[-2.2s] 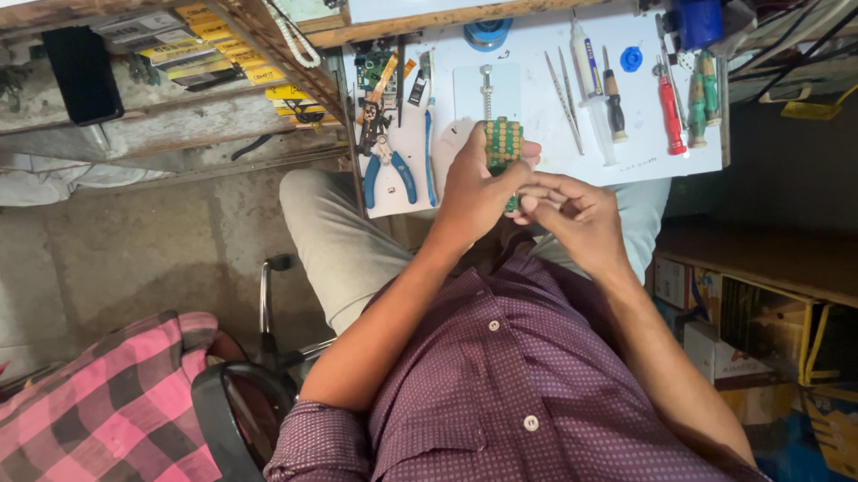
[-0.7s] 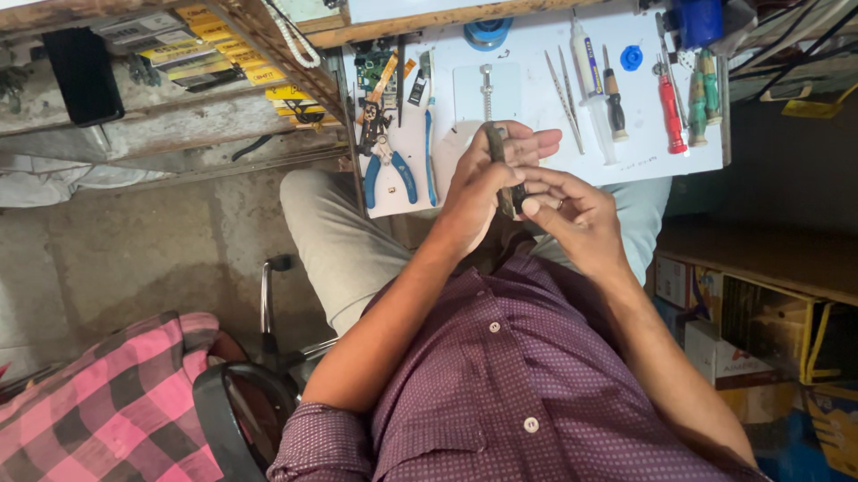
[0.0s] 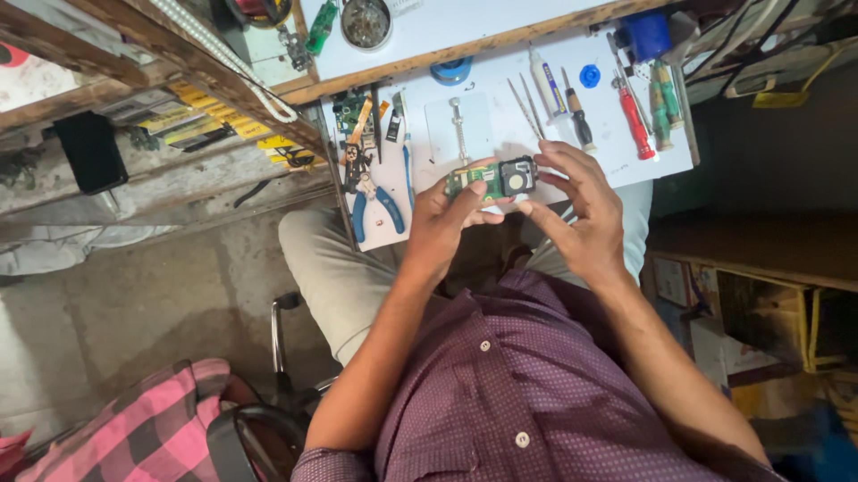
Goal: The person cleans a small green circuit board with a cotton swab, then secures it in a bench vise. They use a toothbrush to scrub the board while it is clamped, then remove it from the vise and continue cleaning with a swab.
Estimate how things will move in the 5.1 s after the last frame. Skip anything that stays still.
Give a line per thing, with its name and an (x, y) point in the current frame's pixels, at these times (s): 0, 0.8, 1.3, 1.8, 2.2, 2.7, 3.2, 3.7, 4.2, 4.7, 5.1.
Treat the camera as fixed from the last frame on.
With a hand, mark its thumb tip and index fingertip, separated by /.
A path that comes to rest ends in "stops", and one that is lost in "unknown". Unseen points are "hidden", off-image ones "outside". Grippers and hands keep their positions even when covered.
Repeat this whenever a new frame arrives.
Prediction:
small green circuit board: (491, 181) (511, 182) (498, 185) (499, 186) (501, 194) (501, 198) (510, 192) (506, 191) (497, 195) (501, 193) (503, 183)
left hand: (480, 183)/(493, 162) (481, 183)/(507, 174) (498, 199)/(490, 157) (508, 199)/(490, 161) (492, 191)/(485, 173) (495, 208)/(481, 159) (488, 210)/(484, 201) (493, 213)/(487, 204) (490, 213)/(484, 204) (490, 219)/(488, 209) (509, 223)/(485, 196)
right hand: (524, 203)/(546, 149) (529, 188)/(540, 145) (528, 194)/(533, 149) (515, 200)/(522, 149) (506, 211)/(518, 155) (514, 213)/(515, 165) (522, 204)/(536, 162) (516, 201)/(532, 155) (510, 205)/(518, 159) (516, 202)/(525, 161) (519, 198)/(533, 157)

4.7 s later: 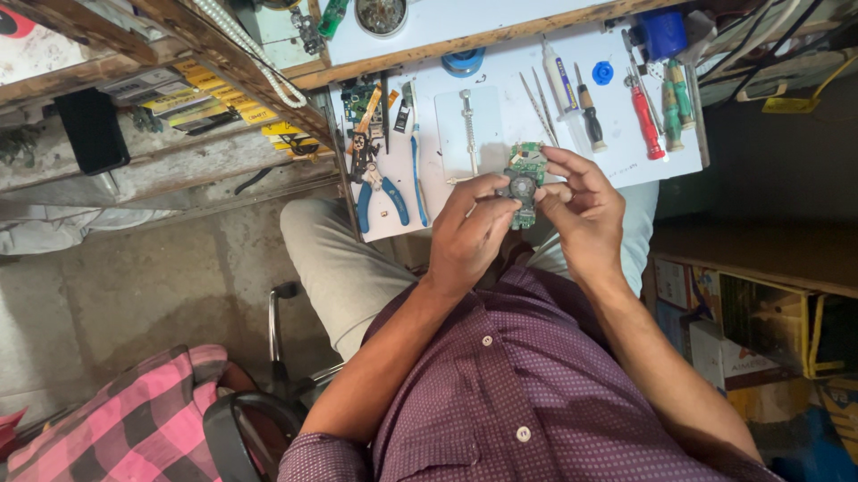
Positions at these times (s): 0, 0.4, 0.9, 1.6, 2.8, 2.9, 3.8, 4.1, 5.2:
small green circuit board: (524, 185) (527, 175) (525, 171) (523, 168) (516, 192) (519, 200) (512, 207) (510, 203) (487, 189)
left hand: (512, 211)/(512, 200) (531, 215)/(509, 186) (529, 205)/(495, 157) (525, 202)/(502, 157) (523, 205)/(519, 153) (520, 207)/(519, 158) (492, 163)/(492, 150) (484, 160)/(481, 143) (477, 175)/(470, 131)
right hand: (538, 194)/(549, 153) (540, 190)/(557, 149) (540, 186)/(561, 146) (538, 184)/(558, 151) (532, 199)/(533, 164) (534, 201)/(531, 168) (530, 206)/(521, 174) (526, 201)/(514, 169) (506, 192)/(506, 150)

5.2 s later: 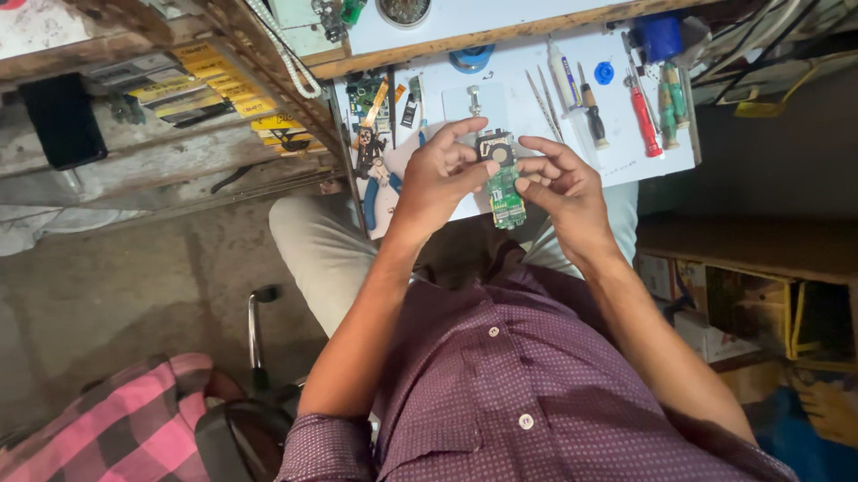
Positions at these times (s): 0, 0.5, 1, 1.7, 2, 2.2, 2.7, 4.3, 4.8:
small green circuit board: (501, 181) (438, 155) (435, 155) (470, 155) (475, 145) (466, 147) (393, 155) (450, 173) (442, 170)
left hand: (494, 166)/(485, 123) (426, 141)/(416, 100) (419, 137)/(405, 93) (443, 152)/(439, 133) (448, 144)/(443, 126) (440, 147)/(432, 127) (364, 160)/(356, 145) (423, 176)/(417, 158) (416, 172)/(412, 153)
right hand: (520, 184)/(521, 142) (521, 191)/(523, 171) (516, 183)/(519, 176) (678, 114)/(678, 97) (695, 81)/(699, 70) (681, 73)/(685, 67) (534, 138)/(527, 119) unknown

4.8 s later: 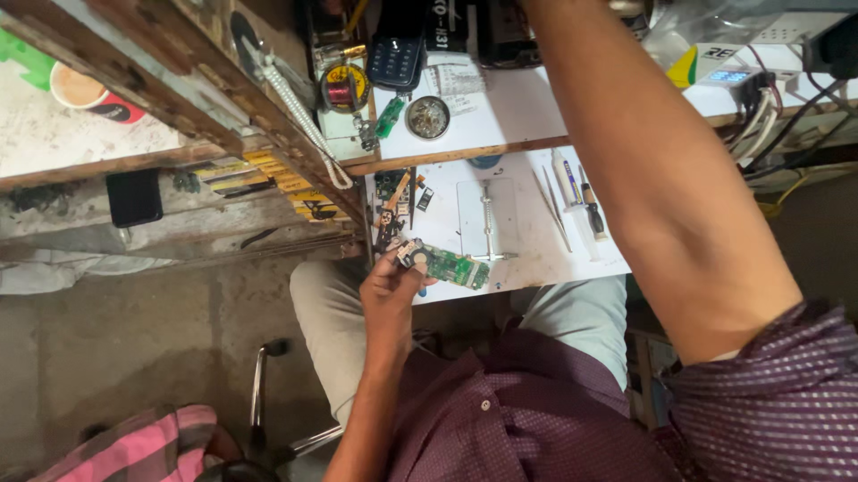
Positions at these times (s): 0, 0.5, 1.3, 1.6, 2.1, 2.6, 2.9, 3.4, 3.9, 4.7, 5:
small green circuit board: (445, 265) (480, 280) (484, 291) (487, 293) (487, 287) (489, 288) (483, 286) (484, 291) (490, 290) (485, 280) (479, 276)
white and blue toothbrush: hidden hidden (612, 210) (627, 199) (668, 203) (650, 203) (651, 202) (637, 106) (648, 148) (775, 175) (784, 168)
translucent plastic bottle with blue collar: hidden hidden (561, 191) (579, 179) (585, 181) (583, 179) (599, 193) (594, 100) (604, 107) (582, 126) (582, 126)
left hand: (421, 266)/(418, 248) (458, 279)/(457, 259) (466, 291)/(465, 268) (468, 290)/(467, 269) (468, 285)/(467, 264) (468, 287)/(465, 264) (464, 284)/(463, 264) (465, 289)/(464, 268) (470, 288)/(470, 267) (462, 281)/(462, 259) (455, 276)/(454, 253)

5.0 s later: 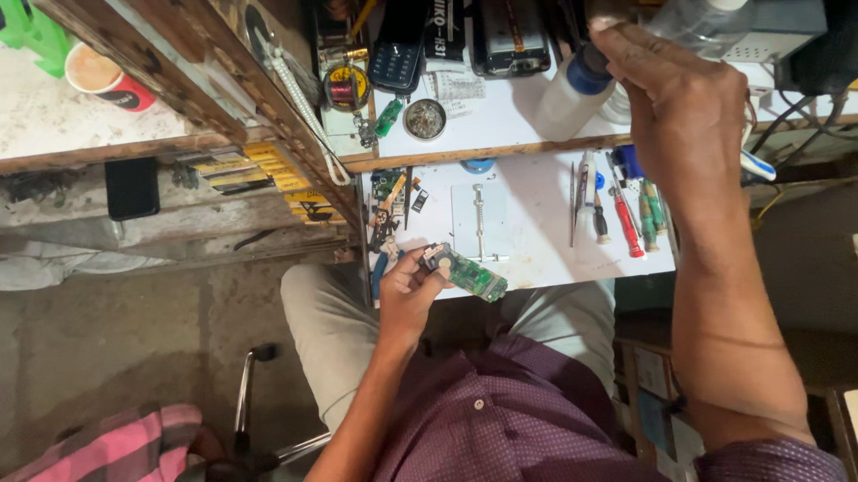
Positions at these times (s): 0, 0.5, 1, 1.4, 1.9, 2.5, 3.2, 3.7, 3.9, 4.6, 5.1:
small green circuit board: (466, 272) (467, 268) (466, 263) (478, 264) (501, 277) (504, 282) (504, 284) (501, 284) (488, 264) (492, 264) (496, 266)
white and blue toothbrush: (744, 158) (763, 151) (774, 149) (580, 254) (581, 275) (583, 271) (562, 267) (567, 271) (584, 258) (560, 269) (560, 253)
left hand: (443, 272)/(443, 249) (441, 263)/(439, 241) (443, 261)/(440, 241) (458, 257)/(455, 234) (485, 266)/(483, 245) (492, 270)/(492, 249) (494, 272)/(495, 252) (488, 269)/(491, 251) (471, 257)/(467, 233) (480, 258)/(473, 232) (484, 260)/(475, 234)
right hand: (630, 66)/(602, 31) (633, 64)/(600, 44) (692, 88)/(677, 97) (559, 254)/(543, 237) (542, 292)/(526, 281) (547, 297)/(527, 281) (523, 297)/(505, 290) (531, 291)/(516, 280) (556, 262)/(548, 243) (535, 278)/(516, 270) (534, 280)/(511, 268)

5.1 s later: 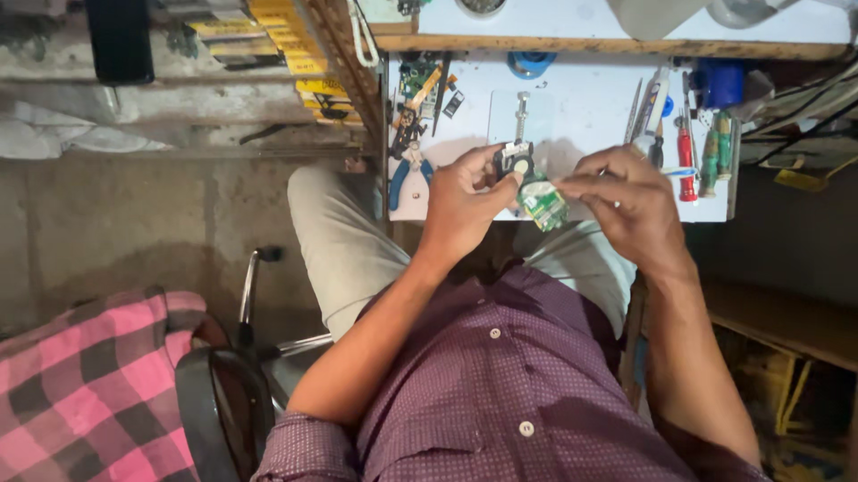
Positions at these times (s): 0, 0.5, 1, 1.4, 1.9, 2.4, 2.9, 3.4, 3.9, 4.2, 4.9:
small green circuit board: (530, 187) (522, 187) (529, 188) (530, 190) (531, 192) (532, 192) (529, 195) (524, 191) (520, 189) (510, 170) (516, 175)
white and blue toothbrush: (609, 179) (599, 199) (613, 188) (610, 179) (598, 189) (608, 183) (596, 194) (609, 179) (609, 174) (600, 209) (591, 208)
left hand: (517, 179)/(511, 149) (509, 176)/(507, 148) (515, 178)/(513, 148) (516, 182)/(515, 154) (516, 182)/(515, 155) (518, 182)/(517, 155) (514, 182)/(516, 159) (508, 180)/(508, 156) (504, 176)/(504, 151) (495, 165)/(492, 138) (501, 167)/(496, 139)

